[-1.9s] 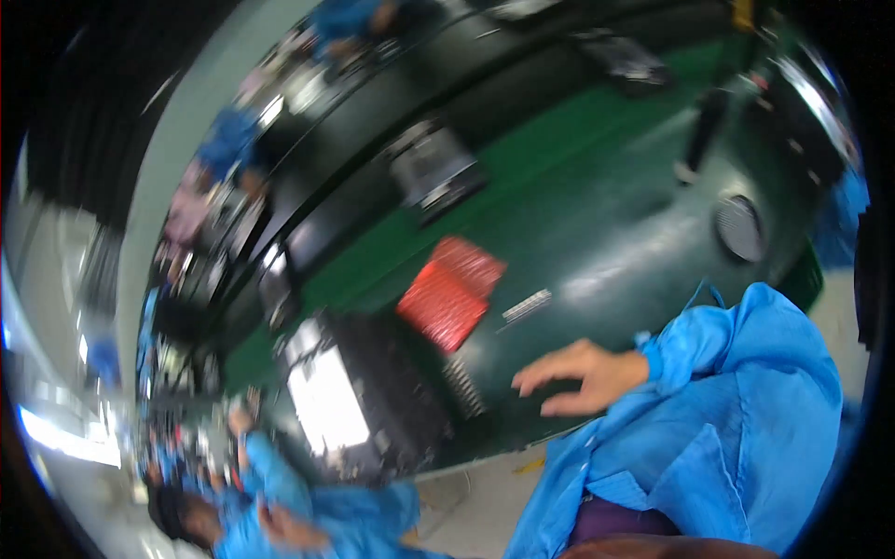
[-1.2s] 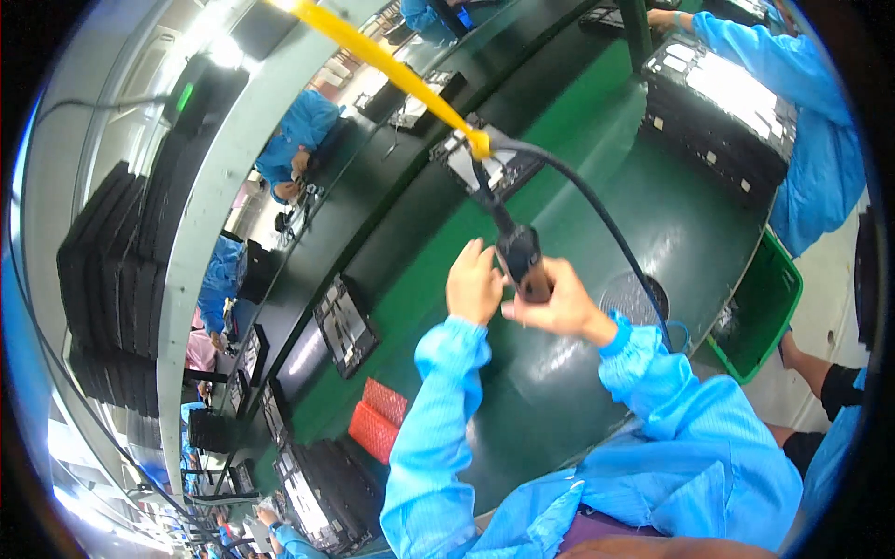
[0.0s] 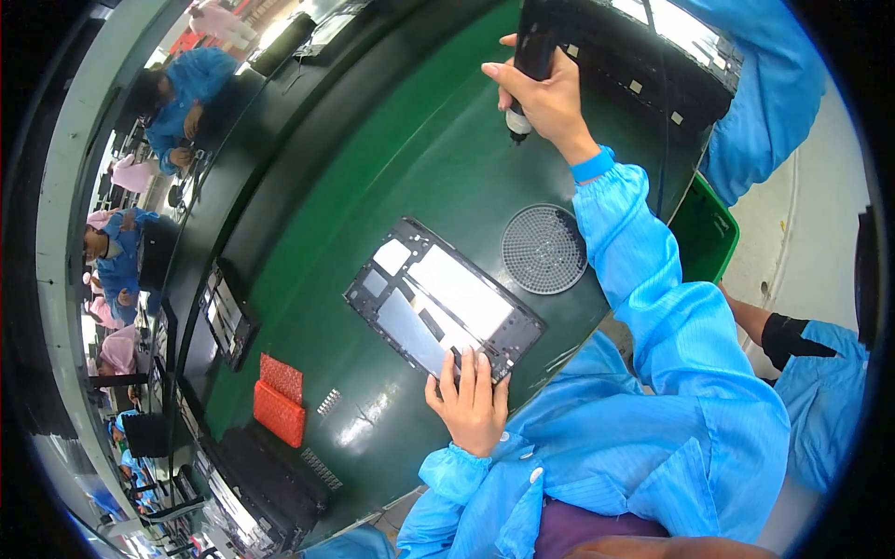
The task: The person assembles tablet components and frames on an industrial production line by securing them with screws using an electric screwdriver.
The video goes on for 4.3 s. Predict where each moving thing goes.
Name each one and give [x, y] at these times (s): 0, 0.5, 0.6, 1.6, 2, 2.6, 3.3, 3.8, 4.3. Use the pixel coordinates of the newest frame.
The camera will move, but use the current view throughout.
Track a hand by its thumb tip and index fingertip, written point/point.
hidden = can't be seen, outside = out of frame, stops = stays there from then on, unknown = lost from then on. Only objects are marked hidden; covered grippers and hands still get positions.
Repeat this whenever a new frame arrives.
black electric screwdriver: [533, 59] [519, 93] [497, 143] [462, 211] [470, 216] [471, 216] [475, 227] [463, 234] [453, 236]
black tablet frame with silver panels: [443, 305] [436, 311] [432, 312] [406, 335] stops
strip of small metal clips: [329, 402] [329, 402] [329, 402] [329, 402] [329, 402] [329, 402] [333, 402] [369, 384] [366, 373]
left hand: [501, 381]/[481, 358] [456, 357]/[443, 346] [450, 341]/[437, 327] [458, 340]/[450, 335] [457, 339]/[448, 338] [454, 338]/[447, 338] [334, 412]/[324, 406] [362, 400]/[354, 393] [353, 396]/[346, 394]
right hand: [488, 70]/[501, 48] [465, 116]/[471, 86] [436, 188]/[430, 142] [395, 307]/[374, 245] [395, 319]/[373, 261] [396, 321]/[375, 268] [409, 311]/[384, 256] [388, 329]/[362, 271] [374, 337]/[349, 279]

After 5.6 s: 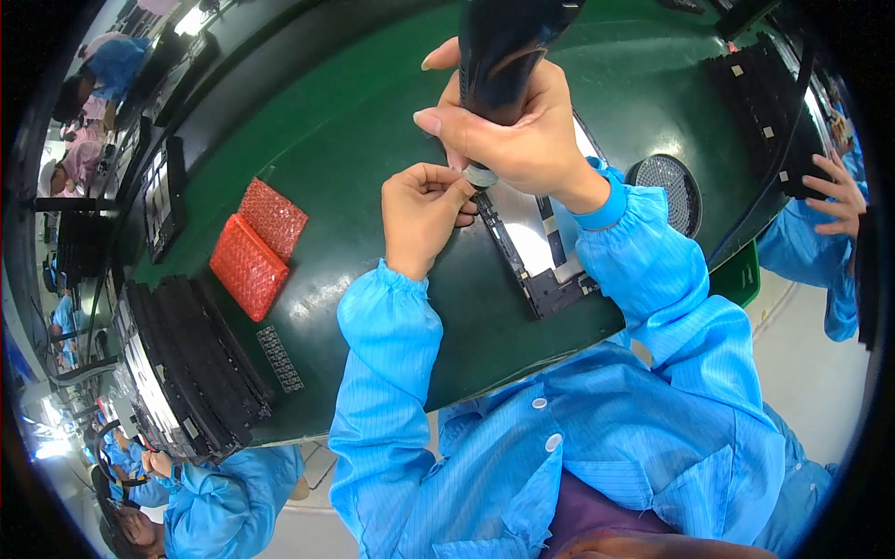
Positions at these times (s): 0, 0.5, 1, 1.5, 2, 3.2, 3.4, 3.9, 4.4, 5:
black electric screwdriver: [501, 67] [495, 69] [496, 74] [764, 140] [737, 124] [692, 115] [688, 117] [700, 117] [517, 67] [519, 77]
black tablet frame with silver panels: [538, 224] [538, 224] [538, 224] [563, 194] [569, 220] [562, 234] stops
left hand: [468, 179]/[464, 179] [467, 182]/[464, 184] [470, 178]/[466, 182] [468, 187]/[427, 115] [479, 220]/[443, 140] [559, 230]/[558, 207] [555, 236]/[553, 223] [557, 234]/[550, 224] [533, 274]/[517, 246] [537, 275]/[520, 247]
right hand: [429, 118]/[430, 65] [430, 120]/[431, 74] [422, 151]/[436, 109] [702, 148]/[716, 103] [684, 125]/[698, 100] [604, 155]/[627, 91] [580, 174]/[604, 102] [588, 174]/[616, 100] [442, 151]/[448, 96] [441, 163]/[449, 111]

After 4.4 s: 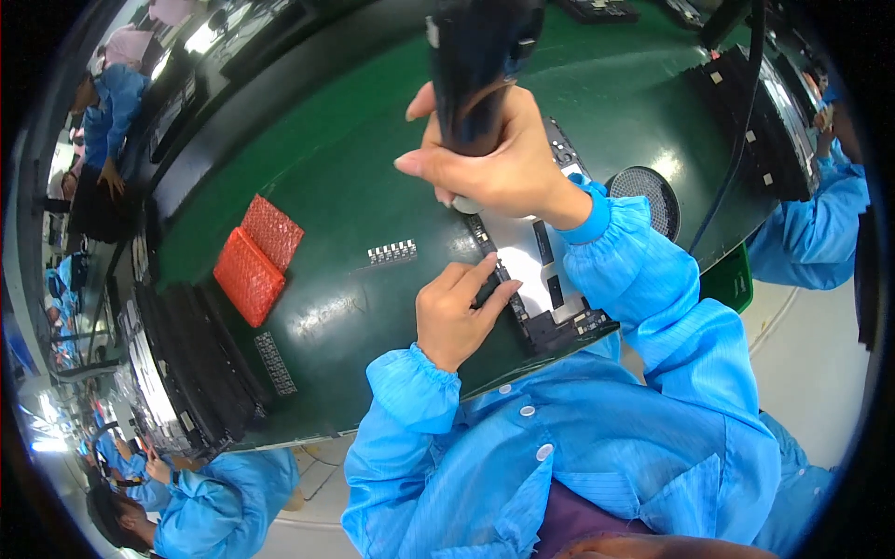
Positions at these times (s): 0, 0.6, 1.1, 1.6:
black electric screwdriver: [475, 91] [482, 99] [496, 106] [719, 81]
black tablet frame with silver panels: [536, 245] [536, 245] [534, 237] [342, 63]
left hand: [512, 284]/[496, 258] [516, 285]/[498, 259] [565, 338]/[565, 307] [341, 116]/[331, 98]
right hand: [411, 169]/[417, 121] [415, 180]/[423, 133] [428, 160]/[445, 126] [686, 66]/[700, 59]

